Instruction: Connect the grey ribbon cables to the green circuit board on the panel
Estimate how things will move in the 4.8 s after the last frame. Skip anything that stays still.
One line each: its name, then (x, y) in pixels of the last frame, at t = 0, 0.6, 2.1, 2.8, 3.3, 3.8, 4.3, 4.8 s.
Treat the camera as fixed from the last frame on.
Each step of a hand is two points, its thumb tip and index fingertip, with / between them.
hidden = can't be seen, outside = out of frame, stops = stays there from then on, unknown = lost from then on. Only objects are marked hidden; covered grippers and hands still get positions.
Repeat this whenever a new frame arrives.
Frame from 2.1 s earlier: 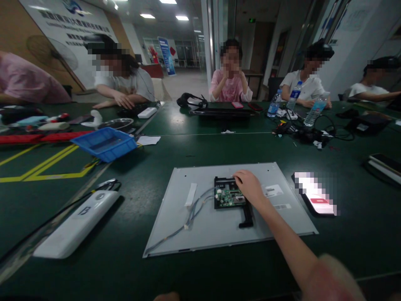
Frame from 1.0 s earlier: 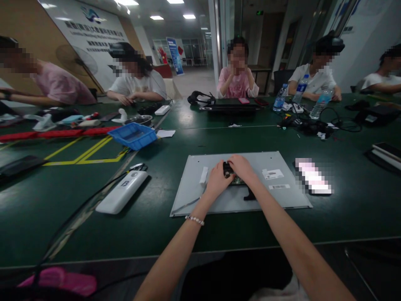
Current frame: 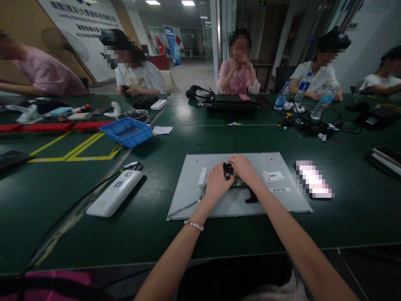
white tape strip: (266, 176) (266, 176) (267, 174) (255, 173) stops
left hand: (233, 176)/(227, 164) (232, 175)/(225, 163) (249, 185)/(252, 175) (249, 181)/(250, 173) (247, 179)/(248, 179) (247, 179)/(251, 174) (252, 184)/(255, 175) (251, 184)/(254, 177)
right hand: (232, 163)/(229, 164) (233, 164)/(230, 167) (268, 173)/(264, 172) (257, 174)/(252, 167) (252, 181)/(250, 160) (259, 174)/(257, 173) (258, 175)/(255, 174) (256, 175)/(253, 175)

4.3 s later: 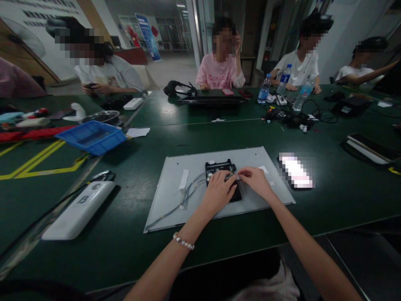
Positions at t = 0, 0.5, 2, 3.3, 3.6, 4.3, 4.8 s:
long white tape strip: (184, 180) (184, 180) (184, 173) (192, 186) (193, 185) (194, 189) (195, 189)
left hand: (235, 186)/(238, 177) (234, 187)/(237, 179) (185, 176)/(190, 167) (186, 184)/(191, 178) (195, 194)/(198, 184) (194, 194)/(192, 181) (192, 191)/(193, 180)
right hand: (241, 175)/(238, 175) (239, 176)/(236, 176) (244, 175)/(239, 174) (202, 206)/(194, 199) (199, 212)/(195, 200) (199, 227)/(197, 206) (205, 221)/(199, 208)

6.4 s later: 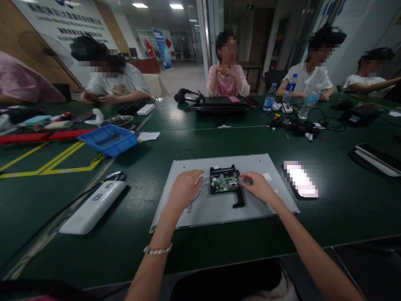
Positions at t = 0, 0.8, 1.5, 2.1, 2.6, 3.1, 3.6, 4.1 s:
white tape strip: (241, 181) (253, 179) (255, 178) (256, 175) stops
small white tape piece: (216, 168) (216, 168) (216, 168) (216, 168) (243, 167) hidden hidden hidden
left hand: (202, 178)/(205, 173) (221, 162)/(223, 164) (230, 171)/(229, 157) (220, 191)/(216, 162) stops
right hand: (244, 184)/(239, 178) (258, 179)/(256, 177) (253, 182)/(250, 175) (254, 178)/(252, 172) (246, 168)/(246, 171) (223, 166)/(221, 167) (221, 168)/(219, 170) (221, 169)/(217, 170)

